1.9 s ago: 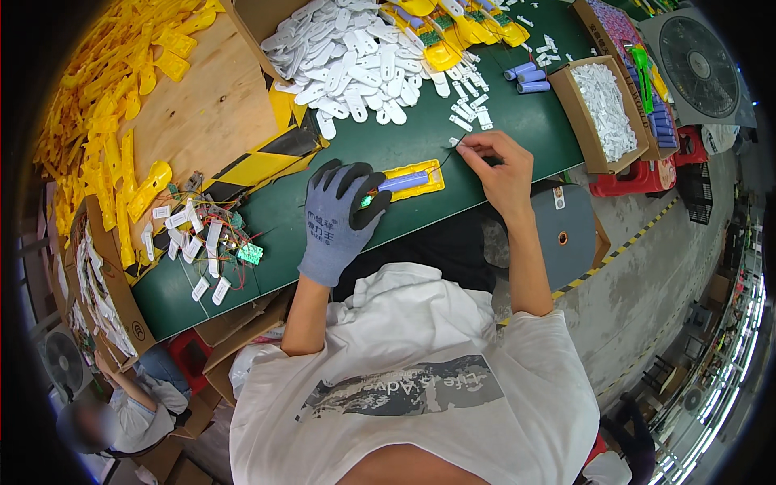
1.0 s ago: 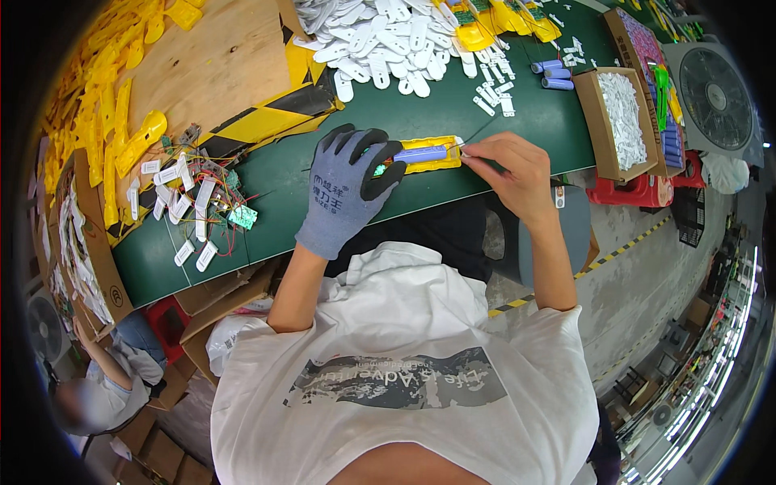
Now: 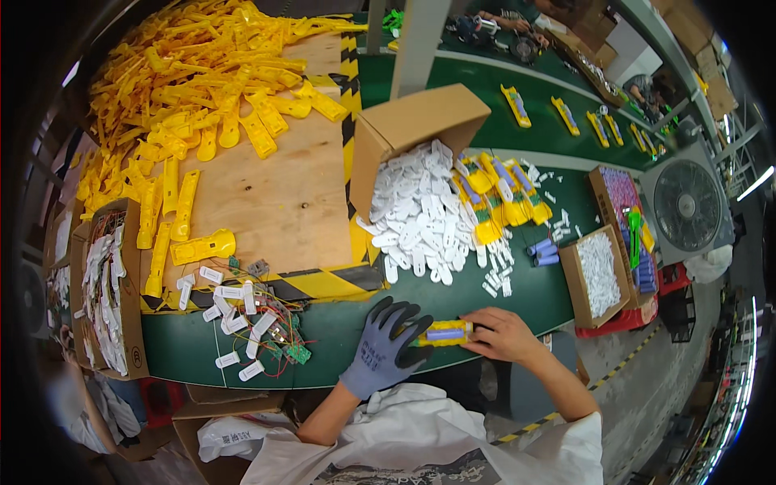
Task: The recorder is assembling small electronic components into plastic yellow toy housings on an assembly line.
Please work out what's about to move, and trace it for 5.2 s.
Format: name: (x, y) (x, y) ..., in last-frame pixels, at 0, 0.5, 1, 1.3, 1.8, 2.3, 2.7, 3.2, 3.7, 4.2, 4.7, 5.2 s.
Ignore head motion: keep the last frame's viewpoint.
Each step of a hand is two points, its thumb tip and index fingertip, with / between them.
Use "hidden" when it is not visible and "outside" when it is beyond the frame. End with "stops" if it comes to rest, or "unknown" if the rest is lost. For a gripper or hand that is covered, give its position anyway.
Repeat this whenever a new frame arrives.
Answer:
yellow toy housing with battery: (439, 333) (528, 117) (417, 88) (441, 86) stops
yellow toy housing shell: (202, 247) (202, 247) (202, 247) (202, 247) (202, 247) (202, 247) (202, 247) (202, 247) (161, 222) (286, 413) (343, 391) (371, 331)
green circuit board with wires: (297, 353) (297, 353) (297, 353) (297, 353) (297, 353) (297, 353) (297, 353) (297, 353) (297, 353) (283, 343) (394, 278) (470, 357)
left hand: (423, 350)/(427, 325) (427, 339)/(427, 310) (413, 338)/(415, 309) (408, 332)/(412, 307) (401, 327)/(408, 307) (405, 322)/(410, 302) (406, 322)/(409, 301) (209, 237)/(203, 201) (152, 209)/(146, 196) (261, 404)/(266, 388) (339, 380)/(348, 372) (396, 329)/(384, 310)
right hand: (469, 346)/(477, 337) (541, 158)/(552, 160) (413, 108)/(430, 101) (447, 99)/(453, 98) (545, 257)/(543, 252) (528, 241)/(534, 233) (521, 240)/(525, 235) (517, 244)/(520, 233) (535, 242)/(538, 235) (289, 343)/(280, 327) (397, 255)/(366, 255) (447, 362)/(450, 359)

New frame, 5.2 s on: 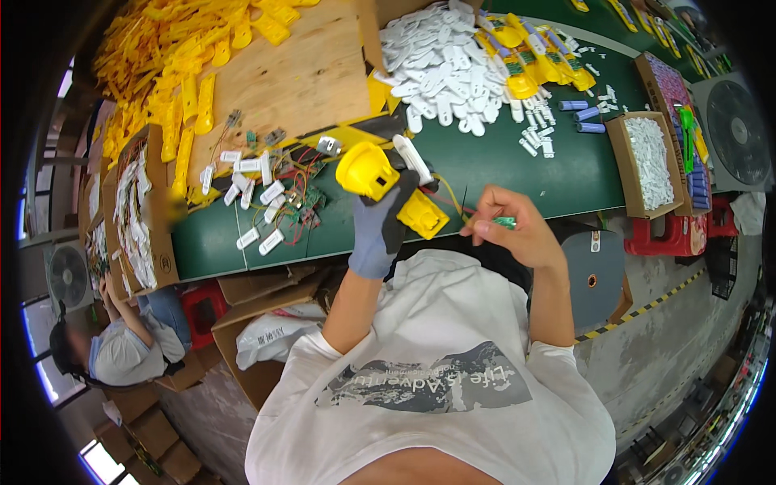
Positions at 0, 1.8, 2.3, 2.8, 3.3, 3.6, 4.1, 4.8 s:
yellow toy housing shell: (390, 190) (456, 174) (441, 165) (426, 188) (453, 106) (430, 107) (430, 125) (393, 114)
green circuit board with wires: (503, 223) hidden hidden hidden (527, 194) (524, 197) (548, 182) (502, 198)
left hand: (417, 187)/(404, 167) (421, 116)/(436, 103) (390, 159)/(411, 148) (399, 160)/(406, 150) (458, 118)/(439, 75) (400, 101)/(392, 67) (404, 123)/(393, 84) (356, 115)/(337, 69)
right hand: (476, 226)/(480, 225) (462, 165)/(481, 182) (465, 189)/(477, 172) (444, 227)/(436, 180) (509, 199)/(511, 159) (510, 214)/(518, 175) (527, 194)/(554, 169) (522, 193)/(518, 165)

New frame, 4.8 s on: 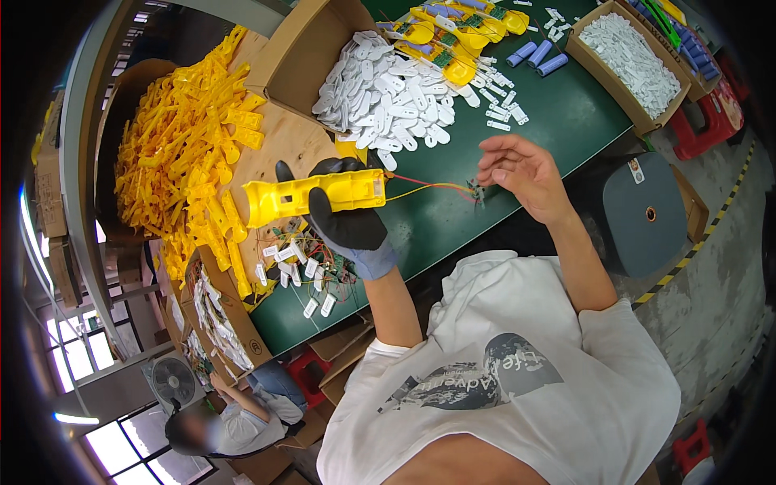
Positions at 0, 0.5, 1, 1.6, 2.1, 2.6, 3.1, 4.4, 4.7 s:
yellow toy housing shell: (315, 196) (315, 198) (320, 204) (314, 213) (312, 217) (311, 221) (338, 208) (413, 218) (424, 205)
green circuit board with wires: (475, 192) (457, 198) (490, 180) (473, 169) (465, 183) (468, 196) (480, 198) (470, 198) (466, 200)
left hand: (311, 197)/(286, 165) (309, 205)/(289, 161) (323, 203)/(290, 170) (314, 216)/(285, 180) (316, 220)/(281, 186) (314, 229)/(278, 188) (394, 203)/(332, 189) (455, 221)/(425, 197) (460, 226)/(424, 197)
right hand: (500, 173)/(484, 148) (449, 211)/(434, 171) (466, 192)/(461, 171) (463, 187)/(472, 170) (457, 200)/(465, 181) (462, 180)/(467, 189) (472, 164)/(481, 197) (458, 163)/(491, 193) (451, 163)/(489, 194)

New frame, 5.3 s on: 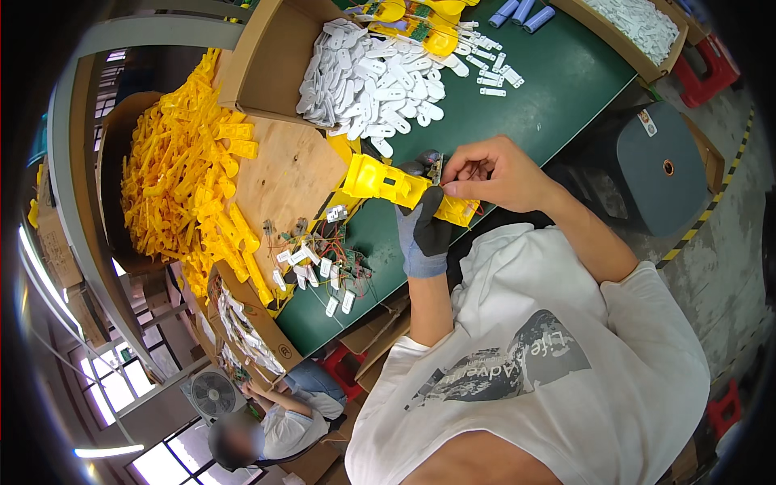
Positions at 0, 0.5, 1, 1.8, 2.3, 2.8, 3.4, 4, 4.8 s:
yellow toy housing shell: (406, 189) (398, 198) (439, 207) (459, 175) (468, 178) (469, 176) (472, 172) (478, 177) (467, 179)
green circuit board with wires: (436, 172) (444, 177) (437, 182) (463, 160) (468, 157) (477, 156) (475, 158) (480, 152) (466, 162)
left hand: (438, 193)/(417, 169) (444, 198)/(404, 174) (413, 199)/(434, 171) (428, 165)/(449, 147) (441, 168)/(458, 150) (444, 165)/(458, 146) (448, 163)/(458, 144) (457, 165)/(462, 151) (454, 174)/(462, 162)
right hand: (451, 196)/(449, 188) (471, 183)/(482, 178) (489, 127)/(475, 118) (476, 160)/(474, 155) (478, 154)/(472, 143) (489, 153)/(481, 139) (491, 148)/(484, 137) (491, 137)/(480, 122) (477, 158)/(487, 163)

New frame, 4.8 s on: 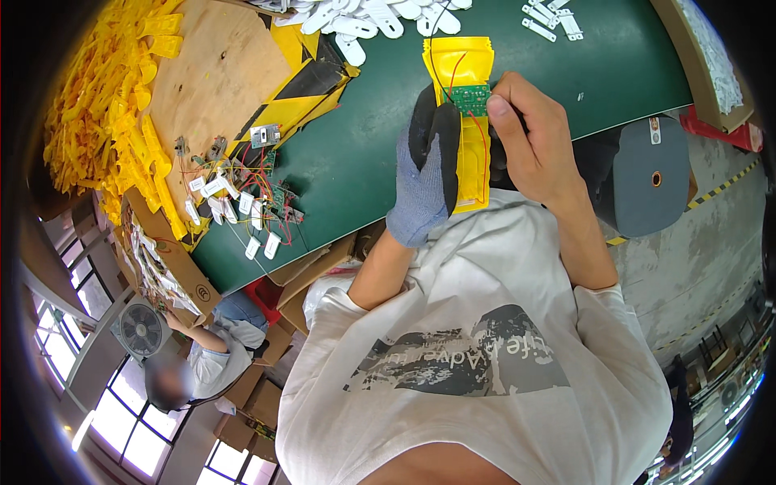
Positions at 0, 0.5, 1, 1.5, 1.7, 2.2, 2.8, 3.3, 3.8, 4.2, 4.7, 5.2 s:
yellow toy housing shell: (466, 124) (459, 125) (457, 130) (420, 99) (442, 106) (482, 117) (473, 123) (476, 121) (472, 117) (483, 116) (482, 114) (468, 114)
green circuit board with wires: (470, 101) (460, 103) (458, 106) (396, 89) (408, 100) hidden hidden hidden (437, 116) hidden hidden hidden
small white plastic clip: hidden hidden hidden hidden hidden hidden hidden (566, 33) (541, 113) (549, 115) (540, 99) (528, 106)
left hand: (450, 112)/(461, 98) (438, 115)/(449, 96) (436, 114)/(448, 101) (389, 116)/(401, 66) (382, 160)/(358, 132) (470, 134)/(478, 111) (442, 142)/(438, 125) (441, 138)/(437, 121) (440, 139)/(436, 121) (457, 141)/(450, 117) (450, 138)/(448, 120) (433, 139)/(432, 118)
right hand: (491, 102)/(498, 111) (482, 101)/(487, 111) (479, 109)/(485, 121) (499, 118)/(497, 70) (491, 136)/(494, 84) (497, 135)/(498, 72) (517, 136)/(510, 90) (577, 27)/(573, 16) (553, 102)/(559, 92) (552, 102)/(548, 91) (543, 98)/(537, 75) (665, 428)/(671, 395)

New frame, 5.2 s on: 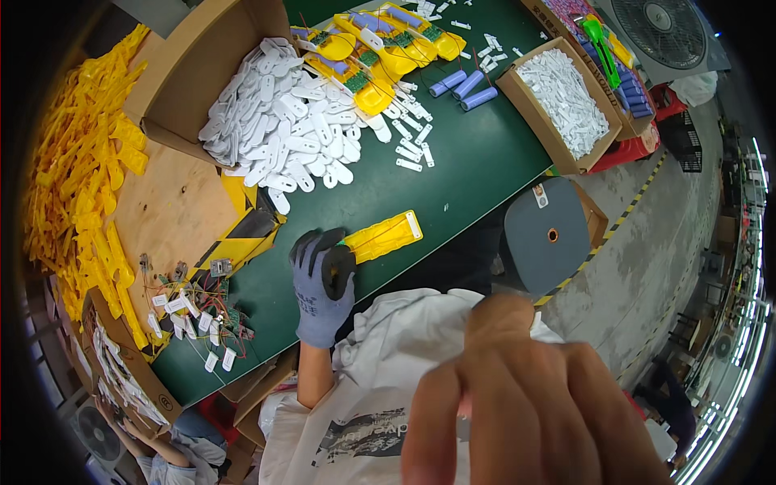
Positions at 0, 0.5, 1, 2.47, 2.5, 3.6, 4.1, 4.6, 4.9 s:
yellow toy housing shell: (370, 242) (375, 247) (384, 242) (372, 246) (372, 247) (376, 246) (345, 228) (344, 235) (349, 229)
green circuit board with wires: hidden hidden hidden hidden hidden (355, 260) (336, 219) (337, 221) (340, 210)
small white plastic clip: (413, 226) (419, 228) (422, 226) hidden hidden (415, 223) (409, 252) hidden hidden
purple battery with leads: (468, 84) (468, 84) (468, 84) (373, 235) (373, 235) (382, 242) (373, 237) (361, 251) (354, 258)
left hand: (347, 266)/(344, 250) (355, 267)/(351, 252) (365, 268)/(358, 247) (357, 262)/(351, 252) (358, 261)/(352, 251) (373, 271)/(355, 236) (365, 287)/(309, 249) (344, 235)/(326, 211) (338, 229)/(335, 212)
right hand: (533, 396)/(489, 367) (622, 401)/(604, 391) (499, 117)/(493, 104) (393, 240)/(383, 216) (394, 239)/(385, 216) (408, 245)/(390, 239) (383, 256)/(395, 210) (419, 207)/(414, 190) (379, 129)/(393, 109)

